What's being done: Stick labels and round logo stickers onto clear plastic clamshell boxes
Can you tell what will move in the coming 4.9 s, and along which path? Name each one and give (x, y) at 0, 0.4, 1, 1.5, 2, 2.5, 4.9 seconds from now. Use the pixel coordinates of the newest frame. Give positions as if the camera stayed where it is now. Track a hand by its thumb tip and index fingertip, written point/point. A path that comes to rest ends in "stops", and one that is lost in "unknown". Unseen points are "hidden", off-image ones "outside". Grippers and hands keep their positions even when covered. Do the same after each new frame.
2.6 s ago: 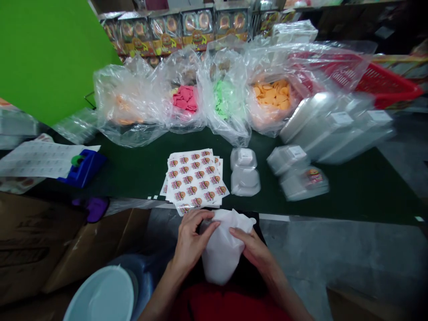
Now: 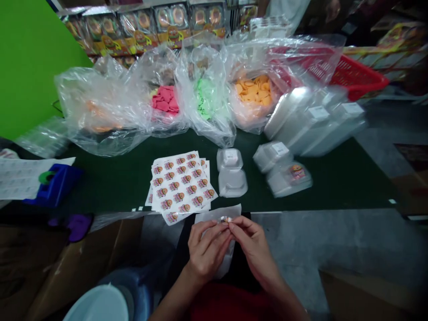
clear plastic clamshell box: (231, 172) (231, 172) (231, 172) (231, 172) (230, 171) (235, 170) (282, 167)
round burger logo sticker: (226, 219) (226, 225) (237, 174) (236, 177) (235, 179) (247, 177) (295, 173)
left hand: (226, 237)/(231, 233) (225, 222)/(229, 222) (237, 166)/(234, 171) (239, 169)/(234, 174) (228, 166)/(222, 156) (199, 194)/(195, 189) unknown
right hand: (227, 223)/(226, 228) (228, 229)/(227, 235) (262, 211)/(254, 205) (259, 205)/(251, 200) (237, 189)/(234, 178) (230, 180)/(243, 159) (210, 223)/(214, 220)

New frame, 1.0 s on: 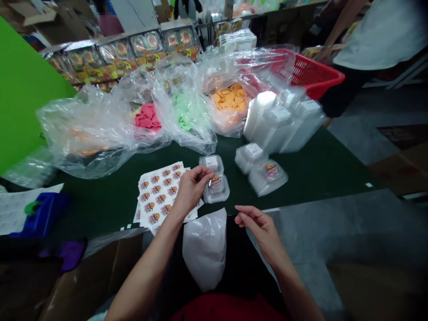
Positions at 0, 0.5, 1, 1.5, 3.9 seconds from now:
clear plastic clamshell box: (214, 178) (214, 178) (213, 178) (218, 176) (261, 168)
round burger logo sticker: (215, 181) (216, 184) (216, 185) (227, 182) (273, 172)
left hand: (214, 174)/(212, 178) (217, 176)/(214, 181) (208, 174)/(202, 165) (183, 204)/(180, 200) unknown
right hand: (241, 214)/(236, 209) (237, 208)/(232, 204) (218, 195)/(215, 184) (211, 188)/(221, 166) (197, 232)/(202, 228)

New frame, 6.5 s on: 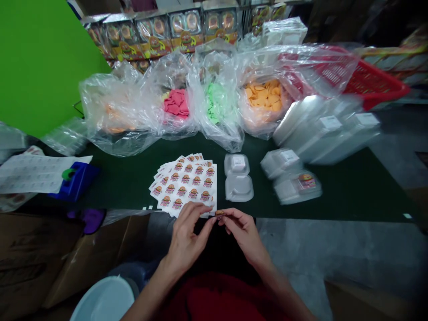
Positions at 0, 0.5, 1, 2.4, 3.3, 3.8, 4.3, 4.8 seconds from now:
clear plastic clamshell box: (238, 177) (238, 177) (238, 177) (244, 174) (293, 174) stops
round burger logo sticker: (219, 214) (240, 179) (244, 182) (258, 183) (308, 180) stops
round burger logo sticker: hidden hidden hidden hidden hidden (197, 215) (196, 213) (212, 223)
left hand: (214, 219)/(216, 214) (238, 174)/(236, 180) (246, 174)/(242, 180) (197, 191)/(194, 189) (187, 206)/(193, 195) (196, 218)/(198, 217) (193, 217)/(195, 222) (204, 223)/(207, 225)
right hand: (221, 217)/(216, 216) (266, 202)/(262, 192) (271, 197)/(264, 193) (249, 187)/(256, 168) (203, 236)/(203, 233) (199, 221)/(199, 219) (199, 220)/(196, 220) (220, 221)/(213, 226)

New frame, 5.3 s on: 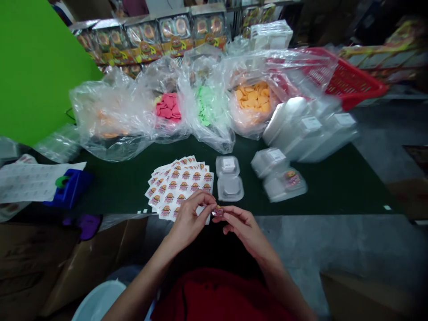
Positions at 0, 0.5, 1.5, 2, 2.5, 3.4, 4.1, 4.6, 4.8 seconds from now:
sheet of burger logo stickers: (188, 193) (188, 193) (188, 193) (188, 193) (188, 193) (193, 200) stops
clear plastic clamshell box: (229, 178) (229, 178) (230, 176) (235, 175) (277, 172) (281, 173) stops
round burger logo sticker: (218, 213) (232, 183) (233, 184) (246, 185) (291, 181) stops
round burger logo sticker: hidden hidden hidden (166, 212) (166, 212) (185, 220) (182, 216) stops
left hand: (214, 202)/(215, 207) (233, 177)/(231, 182) (225, 178)/(220, 164) unknown
right hand: (225, 213)/(219, 208) (258, 201)/(252, 197) (224, 190)/(235, 174) (234, 189)/(246, 168) (280, 186)/(282, 163) (190, 226)/(191, 223) (187, 224)/(186, 220) (186, 224)/(185, 222) (186, 224)/(185, 224)

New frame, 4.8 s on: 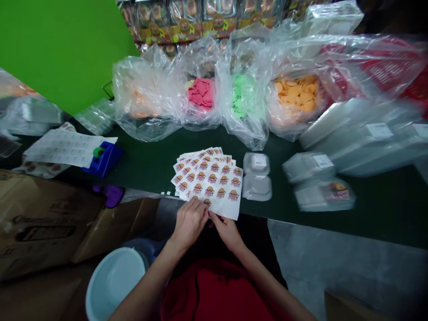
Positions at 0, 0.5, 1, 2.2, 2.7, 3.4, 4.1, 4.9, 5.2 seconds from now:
clear plastic clamshell box: (257, 177) (257, 177) (257, 177) (257, 177) (257, 177) (257, 173) (267, 173) (321, 180) (321, 180)
round burger logo sticker: (207, 204) (192, 197) (236, 216) (275, 182) (270, 181) (265, 182) (284, 185) (341, 190) (341, 190)
left hand: (205, 209)/(206, 212) (192, 197)/(193, 200) (233, 217)/(236, 213) (275, 184)/(268, 187) (273, 176)/(264, 177) (259, 174)/(255, 160) (229, 184)/(223, 179) (205, 184)/(203, 181) (190, 198)/(199, 189)
right hand: (208, 212)/(205, 212) (209, 221)/(206, 229) (237, 219)/(226, 218) (275, 212)/(266, 200) (282, 209)/(272, 202) (266, 195)/(262, 182) (268, 189)/(284, 168) (327, 202)/(334, 184) (203, 234)/(200, 231)

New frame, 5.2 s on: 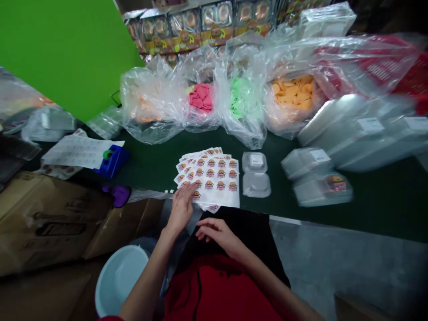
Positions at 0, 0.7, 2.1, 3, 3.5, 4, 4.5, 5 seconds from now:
sheet of burger logo stickers: (216, 182) (206, 182) stops
left hand: (190, 196)/(198, 187) (193, 205)/(196, 206) stops
right hand: (202, 228)/(199, 227) (194, 206)/(192, 211) (196, 204)/(190, 213) (196, 203)/(190, 209) (195, 203)/(190, 211) (194, 204)/(191, 207) stops

